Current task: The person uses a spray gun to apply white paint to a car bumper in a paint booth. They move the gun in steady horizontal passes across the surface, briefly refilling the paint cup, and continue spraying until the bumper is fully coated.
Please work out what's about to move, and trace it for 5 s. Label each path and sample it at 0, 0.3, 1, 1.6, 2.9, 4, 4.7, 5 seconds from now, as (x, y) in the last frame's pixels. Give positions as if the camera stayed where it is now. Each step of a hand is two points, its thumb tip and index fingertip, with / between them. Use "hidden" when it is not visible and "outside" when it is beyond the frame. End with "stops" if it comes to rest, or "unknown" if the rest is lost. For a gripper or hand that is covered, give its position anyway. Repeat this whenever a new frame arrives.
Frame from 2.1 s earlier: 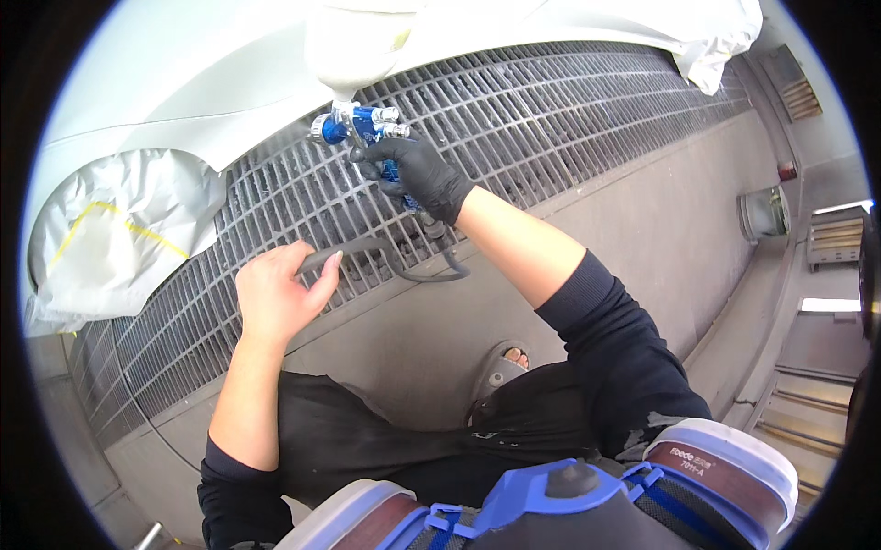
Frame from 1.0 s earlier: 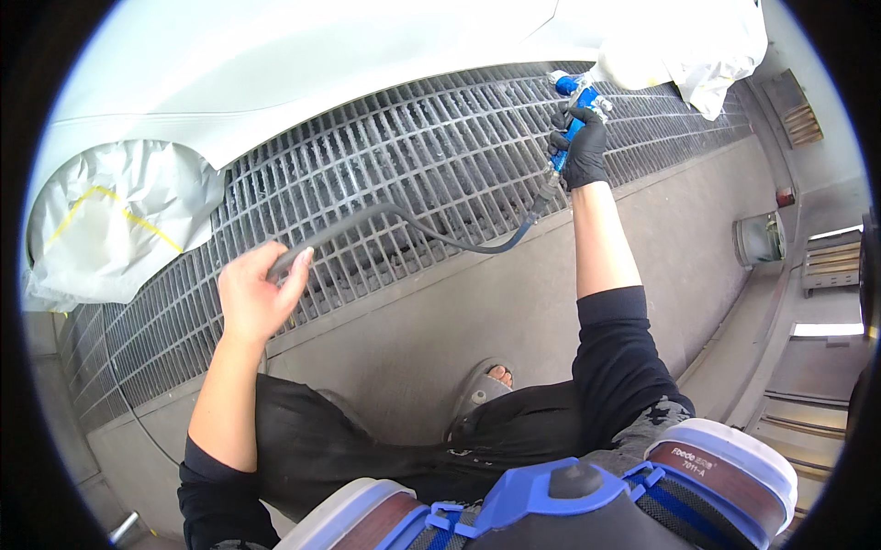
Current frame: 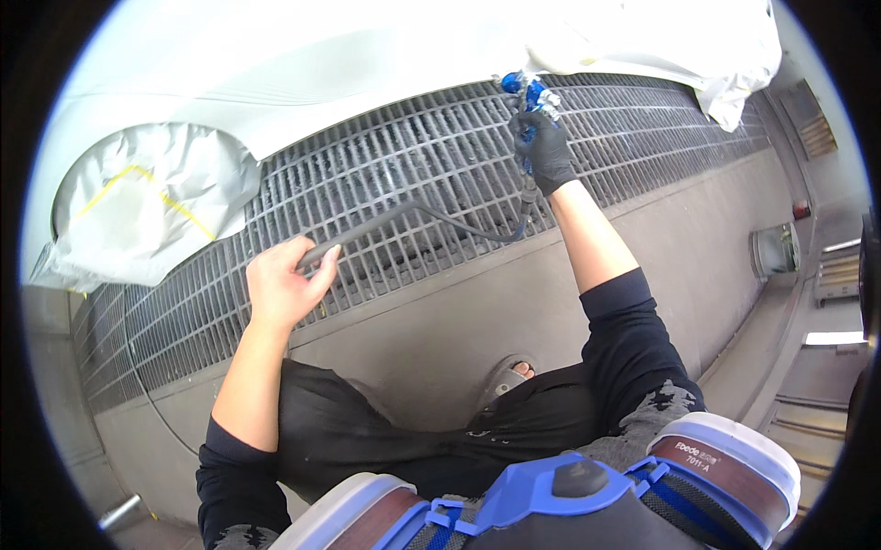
blue spray gun with white paint cup: (533, 94) (613, 105) (579, 95) (547, 85) (630, 140) (651, 98) (431, 67) (540, 45)
gray air hose: (405, 206) (436, 192) (423, 218) (416, 220) (460, 224) (445, 178) (392, 240) (419, 215)
silver air cap: (501, 81) (591, 86) (540, 80) (505, 73) (609, 134) (632, 81) (367, 67) (492, 31)
left hand: (332, 251)/(313, 261) (350, 243)/(330, 255) (368, 241)/(346, 251) (363, 247)/(340, 256) (386, 248)/(363, 257) (353, 245)/(334, 259) (349, 256)/(326, 266) (354, 253)/(331, 262)
right hand: (512, 138)/(514, 120) (606, 114)/(593, 116) (571, 113)/(561, 124) (539, 105)/(531, 118) (623, 144)/(619, 153) (642, 106)/(628, 104) (430, 113)/(430, 113) (515, 99)/(511, 79)

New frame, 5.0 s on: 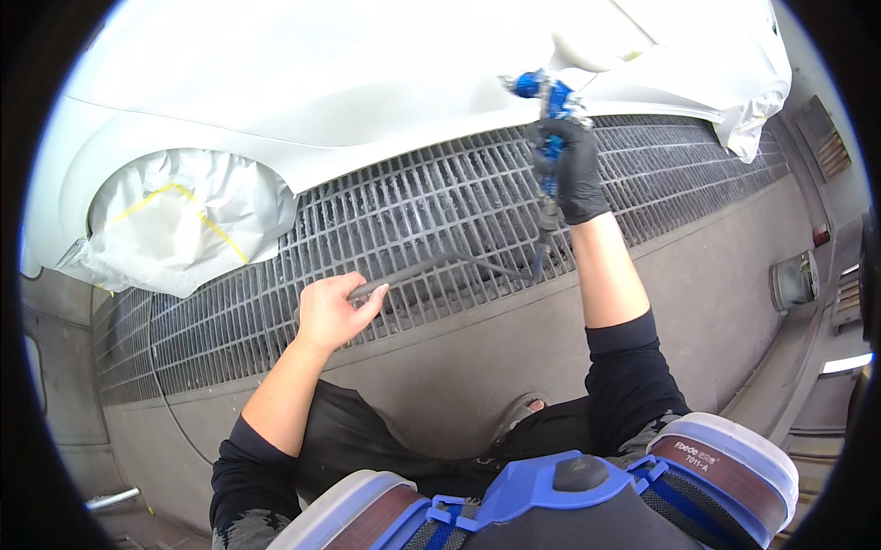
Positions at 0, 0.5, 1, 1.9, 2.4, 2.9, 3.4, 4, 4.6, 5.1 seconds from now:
blue spray gun with white paint cup: (555, 96) (681, 140) (491, 134) (352, 323) (350, 319) (367, 313) (334, 311) (328, 312) (333, 318) (326, 315)
gray air hose: (443, 257) (467, 229) (414, 260) (432, 369) stops
silver air cap: (511, 84) (668, 121) (603, 161) (397, 294) (393, 302) (386, 302) (379, 301) (374, 291) (383, 301) (426, 289)
left hand: (381, 289)/(360, 296) (395, 286)/(373, 297) (377, 274)/(357, 246) (307, 315)/(300, 235) (311, 311)/(323, 241) (353, 320)/(319, 247) (258, 299)/(290, 220) (252, 299)/(278, 219) (256, 312)/(283, 218) (242, 307)/(275, 216)
right hand: (533, 149)/(529, 131) (660, 142)/(652, 147) (482, 168)/(477, 154) (370, 268)/(356, 266) (377, 275)/(386, 289) (387, 293)/(383, 294) (368, 308)/(359, 276) (371, 322)/(364, 283) (396, 317)/(371, 314) (401, 290)/(398, 288)

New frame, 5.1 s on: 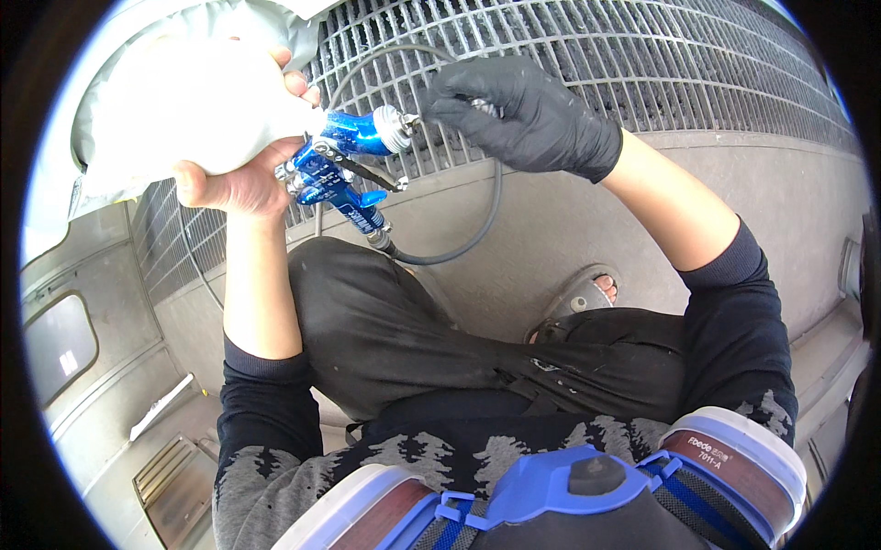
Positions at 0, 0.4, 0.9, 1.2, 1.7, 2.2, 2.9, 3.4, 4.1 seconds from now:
silver air cap: (480, 107) (472, 103) (461, 97) (422, 82) (388, 120) (398, 127) (409, 129) (402, 137) (404, 144)
left hand: (170, 181)/(240, 41) (170, 185)/(242, 42) (160, 195)/(232, 45) (163, 183)/(234, 47) (159, 189)/(232, 49) (173, 174)/(252, 47) (173, 181)/(275, 46) (174, 190)/(266, 50) (176, 189)/(255, 45)
right hand: (439, 107)/(436, 106) (414, 122)/(414, 120) (460, 69)/(428, 75) (432, 87)/(398, 64) (409, 142)/(365, 91) (419, 144)/(382, 106) (407, 153)/(400, 112) (394, 146)/(420, 127) (411, 165)/(390, 107)

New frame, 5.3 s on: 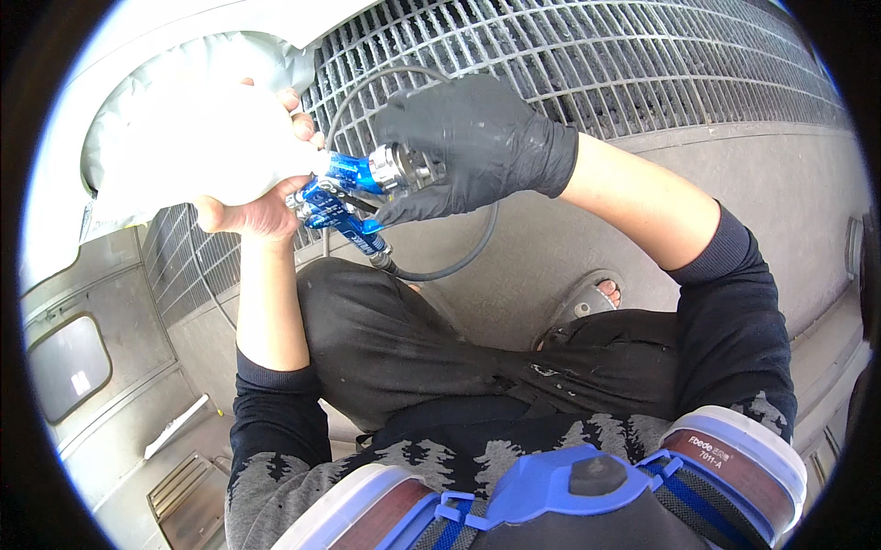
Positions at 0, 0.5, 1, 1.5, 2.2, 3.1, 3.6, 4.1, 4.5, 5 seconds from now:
blue spray gun with white paint cup: (325, 187) (316, 186) (315, 191) (315, 193) (405, 38) (845, 188) (844, 236) (832, 220) (810, 129) hidden
gray air hose: (485, 242) (485, 242) (485, 242) (485, 242) (485, 242) (485, 242) (485, 242) (485, 242) (485, 242) (579, 247)
silver air cap: (394, 166) (381, 168) (373, 175) (375, 178) hidden (800, 124) (827, 177) (802, 151) (751, 63) hidden
left hand: (198, 215)/(254, 82) (190, 225)/(247, 85) (188, 232)/(238, 87) (188, 238)/(244, 89) outside (750, 305)/(734, 286) (801, 236)/(812, 104) (808, 209)/(791, 88) (734, 115)/(727, 60) (571, 264)/(554, 245)
right hand: (382, 201)/(396, 137) (406, 186)/(401, 132) (395, 195)/(385, 147) (375, 218)/(375, 150) (415, 130)/(439, 25) unknown

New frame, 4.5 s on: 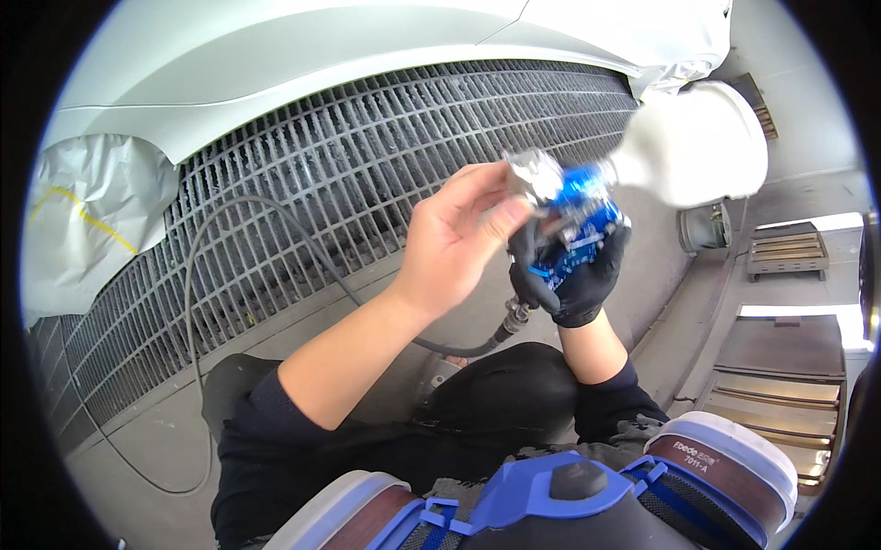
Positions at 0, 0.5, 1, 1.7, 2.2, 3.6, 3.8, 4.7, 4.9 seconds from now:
blue spray gun with white paint cup: (586, 199) (643, 145) (562, 159) (569, 142) (569, 80) (385, 35) (498, 13) outside outside
gray air hose: (306, 236) (416, 331) (334, 322) (345, 333) (335, 326) (319, 328) (329, 306) (339, 313) (334, 323)
silver air cap: (533, 177) (604, 112) (540, 153) (534, 129) (497, 44) (290, 30) outside outside outside
left hand: (517, 221)/(516, 178) (418, 347)/(400, 336) (302, 323)/(295, 318) (340, 348)/(299, 330) (326, 330)/(292, 331) (299, 343)/(280, 334) (315, 326)/(297, 317) (316, 335)/(300, 327) (312, 338)/(298, 326)
right hand: (634, 222)/(554, 185) (678, 166)/(619, 147) (581, 144)/(550, 162) (600, 138)/(552, 147) (622, 87)/(550, 95) (468, 23)/(372, 73) (555, 17)/(474, 33) outside/(483, 12) outside/(367, 11)

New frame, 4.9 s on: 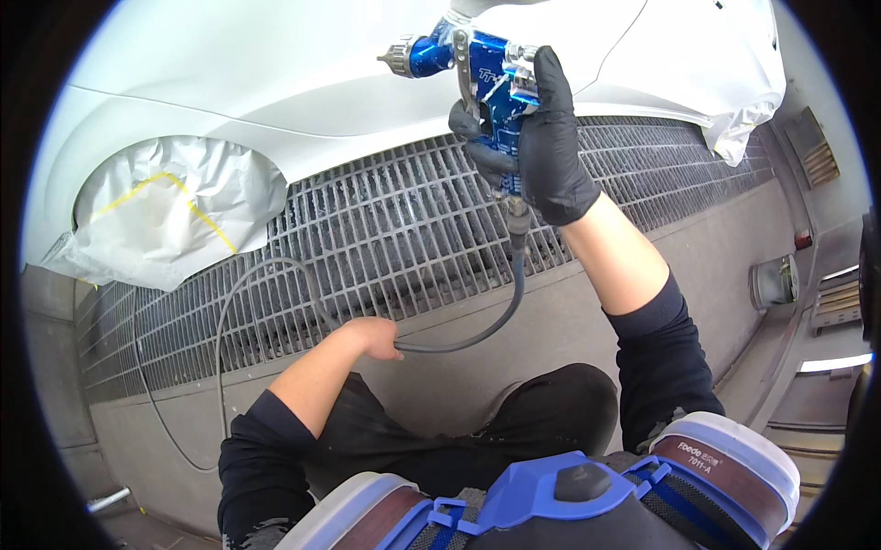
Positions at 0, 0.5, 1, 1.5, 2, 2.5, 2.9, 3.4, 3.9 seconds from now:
blue spray gun with white paint cup: (482, 62) (705, 89) (592, 16) outside (724, 54) outside (719, 2) outside outside
gray air hose: (420, 348) (448, 314) (448, 330) (450, 321) (461, 316) (456, 347) (459, 328) stops
silver air cap: (399, 58) (677, 64) outside outside (698, 31) outside outside outside hidden
left hand: (401, 356)/(388, 344) (440, 329)/(423, 324) (435, 341)/(412, 338) (431, 332)/(421, 327) (438, 331)/(439, 327) (431, 352)/(430, 343) (436, 339)/(440, 327) (432, 337)/(437, 325) (437, 345)/(440, 331)
right hand: (560, 51)/(483, 89) (730, 97)/(689, 87) (646, 26)/(578, 43) (688, 8)/(627, 11) (752, 58)/(704, 40) outside (752, 14)/(700, 3) unknown

